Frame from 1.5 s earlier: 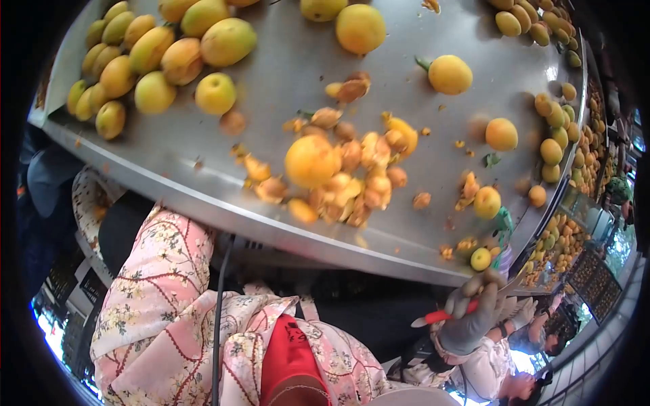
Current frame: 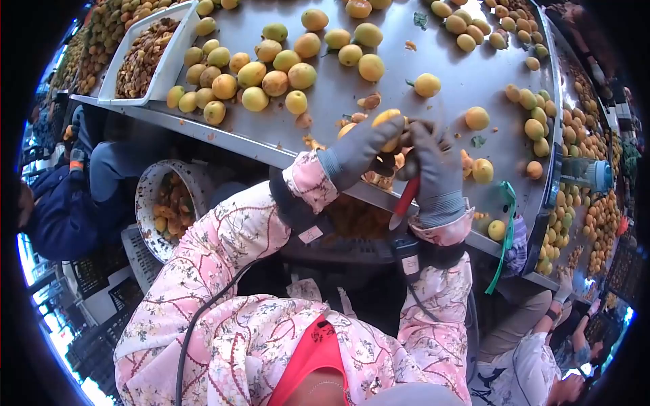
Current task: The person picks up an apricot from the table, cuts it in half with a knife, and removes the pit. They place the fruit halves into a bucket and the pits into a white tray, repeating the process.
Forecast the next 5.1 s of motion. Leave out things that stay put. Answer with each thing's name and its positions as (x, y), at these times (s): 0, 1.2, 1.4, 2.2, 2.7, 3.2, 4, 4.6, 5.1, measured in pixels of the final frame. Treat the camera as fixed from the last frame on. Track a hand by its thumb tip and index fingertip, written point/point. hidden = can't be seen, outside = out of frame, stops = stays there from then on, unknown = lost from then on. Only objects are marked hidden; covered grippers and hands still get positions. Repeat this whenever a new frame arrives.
red-handled curved knife: (408, 195) (439, 162) (431, 166) (420, 176) (458, 156) (472, 173) (456, 165) (434, 171) (435, 177)
yellow-orange apricot: (388, 129) (370, 133) (373, 128) (371, 126) (388, 159) (383, 155) (378, 138) (370, 118) (371, 128)
left hand: (400, 118)/(413, 125) (367, 106)/(389, 118) (371, 105)/(387, 110) (365, 96)/(391, 104) (401, 135)/(409, 147) (394, 127)/(404, 147) (385, 114)/(403, 115) (374, 111)/(387, 103) (383, 109)/(396, 109)
right hand: (417, 128)/(408, 128) (438, 144)/(414, 137) (438, 149)/(416, 137) (416, 159)/(404, 146) (466, 132)/(446, 142) (471, 148)/(442, 164) (443, 141)/(429, 134) (434, 150)/(412, 142) (441, 154)/(419, 145)

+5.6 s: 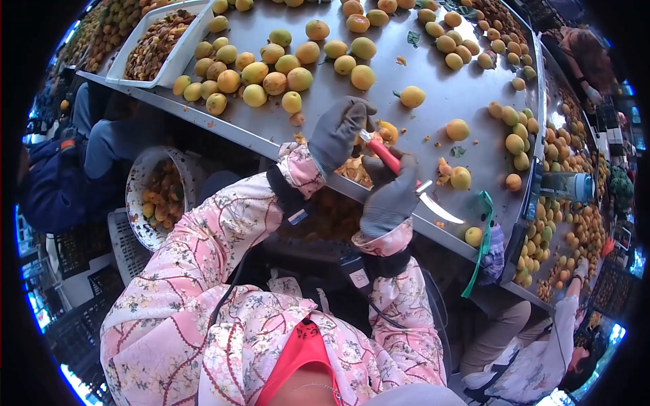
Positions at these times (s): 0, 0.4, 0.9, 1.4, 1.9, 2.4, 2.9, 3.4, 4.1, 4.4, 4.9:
red-handled curved knife: (406, 177) (448, 169) (386, 147) (383, 148) (422, 157) (408, 147) (382, 140) (374, 138) (405, 144) (383, 145) (381, 145)
yellow-orange apricot: (360, 130) (356, 129) (354, 152) (351, 176) (348, 200) hidden hidden hidden hidden hidden hidden
small yellow-green apricot: (291, 101) (291, 101) (291, 101) (291, 101) (291, 101) (291, 101) (296, 102) (342, 123) (345, 113) (366, 143) (362, 144)
left hand: (363, 108)/(374, 115) (352, 99)/(375, 117) (370, 126)/(378, 126) (368, 123)/(371, 122) (345, 207)/(364, 192) (307, 154)/(309, 146) (290, 110)/(283, 89) (340, 140)/(341, 105) (326, 114)/(356, 101) (362, 156)/(373, 125) (350, 161)/(368, 125)
right hand: (387, 159)/(392, 149) (445, 147)/(431, 139) (362, 139)/(363, 133) (361, 139)/(368, 134) (413, 136)/(423, 130) (397, 130)/(405, 125) (370, 139)/(384, 125) (356, 135)/(357, 133) (395, 136)/(391, 131) (369, 143)/(367, 138) (369, 146)/(367, 135)

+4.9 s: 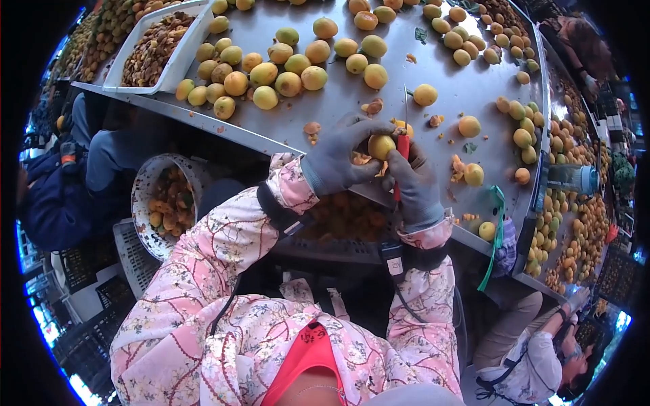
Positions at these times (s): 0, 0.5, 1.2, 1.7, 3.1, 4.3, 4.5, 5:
red-handled curved knife: (403, 147) (483, 287) (410, 355) (442, 131) (430, 158) (412, 159) (403, 166) (389, 167)
small yellow-green apricot: (382, 146) (471, 278) hidden hidden hidden hidden hidden hidden
small yellow apricot: (356, 64) (356, 64) (356, 64) (356, 64) (373, 117) (369, 123) stops
left hand: (373, 164)/(391, 128) (387, 179)/(398, 153) (371, 164)/(378, 150) (355, 135)/(362, 125) (380, 127)/(385, 104) (374, 129)/(380, 106) (374, 131)/(380, 107) (371, 126)/(379, 114)
right hand: (392, 149)/(387, 137) (473, 286)/(479, 275) (407, 347)/(413, 348) (416, 120)/(422, 121) (418, 161)/(414, 159) (406, 165)/(401, 148) (399, 176)/(410, 138) (388, 176)/(395, 144)

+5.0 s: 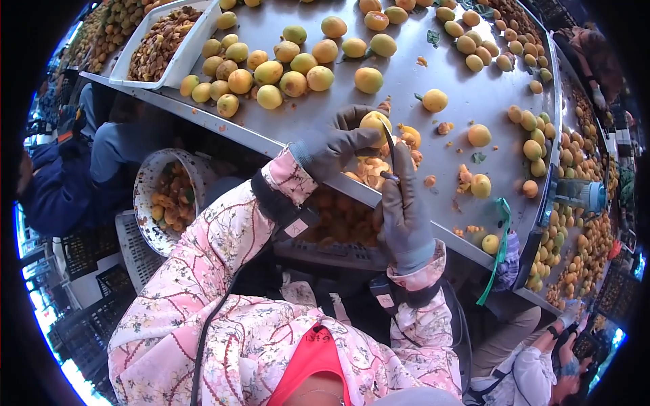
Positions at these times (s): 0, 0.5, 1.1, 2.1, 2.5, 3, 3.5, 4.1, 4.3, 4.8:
red-handled curved knife: (392, 177) (392, 162) (395, 160) (398, 159) (406, 159) (401, 158) (402, 164) (394, 154) (391, 160) (393, 193)
small yellow apricot: (375, 128) (383, 125) (387, 125) (390, 128) (392, 135) (391, 136) (392, 139) (386, 127) (379, 124) (390, 159)
left hand: (375, 132)/(385, 119) (375, 116)/(393, 116) (381, 114)/(401, 125) (398, 130)/(395, 142) (398, 129)/(408, 131) (385, 120)/(410, 138) (394, 132)/(407, 140) (389, 109)/(399, 134) (396, 127)/(387, 133) (410, 166)/(408, 157)
right hand: (390, 187)/(400, 152) (381, 170)/(400, 136) (382, 161)/(380, 163) (386, 160)/(395, 164) (397, 160)/(388, 167) (389, 161)/(390, 166) (388, 170)/(394, 172) (378, 157)/(389, 156) (378, 158)/(392, 139) (380, 180)/(398, 143)

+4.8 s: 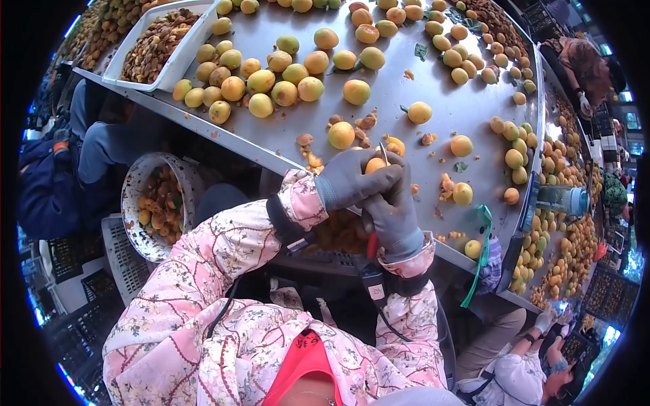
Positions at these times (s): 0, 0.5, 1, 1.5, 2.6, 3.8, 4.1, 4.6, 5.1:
red-handled curved knife: (380, 201) (382, 215) (404, 219) (377, 209) (423, 189) (407, 189) (409, 199) (400, 196) (416, 191)
small yellow apricot: (377, 168) (377, 172) (348, 171) (374, 170) (354, 157) (352, 154) (353, 157) (356, 151) (364, 142)
left hand: (396, 176)/(394, 167) (391, 171)/(384, 180) (363, 167)/(360, 170) (367, 167)/(376, 165) (352, 130)/(374, 146) (354, 116)/(361, 138) (364, 121)/(366, 138) (349, 114)/(361, 130) (380, 148)/(388, 137)
right hand: (368, 188)/(385, 154) (378, 193)/(387, 161) (412, 193)/(400, 182) (374, 169)/(381, 134) (420, 171)/(401, 165) (406, 169)/(391, 164) (405, 180)/(391, 175) (404, 178)/(385, 166) (424, 176)/(404, 162)

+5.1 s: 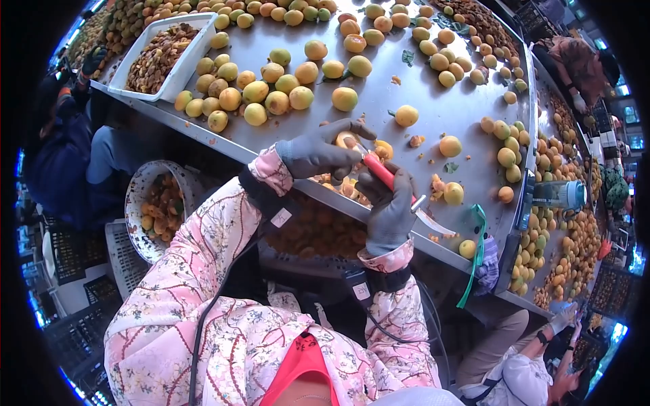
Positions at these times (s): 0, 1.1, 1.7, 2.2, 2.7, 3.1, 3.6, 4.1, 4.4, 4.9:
red-handled curved knife: (400, 189) (383, 215) (384, 182) (366, 177) (402, 176) (412, 180) (390, 172) (345, 69) (311, 66) (346, 173)
small yellow apricot: (347, 143) (348, 155) (349, 159) (352, 163) (341, 148) (340, 197) hidden hidden hidden hidden
orange apricot: (307, 72) (307, 72) (307, 72) (307, 72) (307, 72) (307, 72) (307, 72) (307, 72) (303, 74) (323, 158)
left hand: (361, 147)/(371, 138) (362, 175)/(363, 153) (353, 182)/(371, 140) (344, 176)/(361, 157) (353, 163)/(361, 140) (344, 222)/(365, 202) (348, 190)/(355, 178) (313, 171)/(312, 156) (296, 155)/(292, 142) (320, 178)/(333, 129)
right hand: (407, 173)/(388, 162) (379, 193)/(378, 181) (365, 169)/(370, 155) (337, 177)/(350, 163) (381, 159)/(385, 153) (397, 160)/(397, 157) (373, 165)/(374, 164) (327, 74)/(331, 69) (302, 79)/(306, 63) (351, 139)/(330, 152)

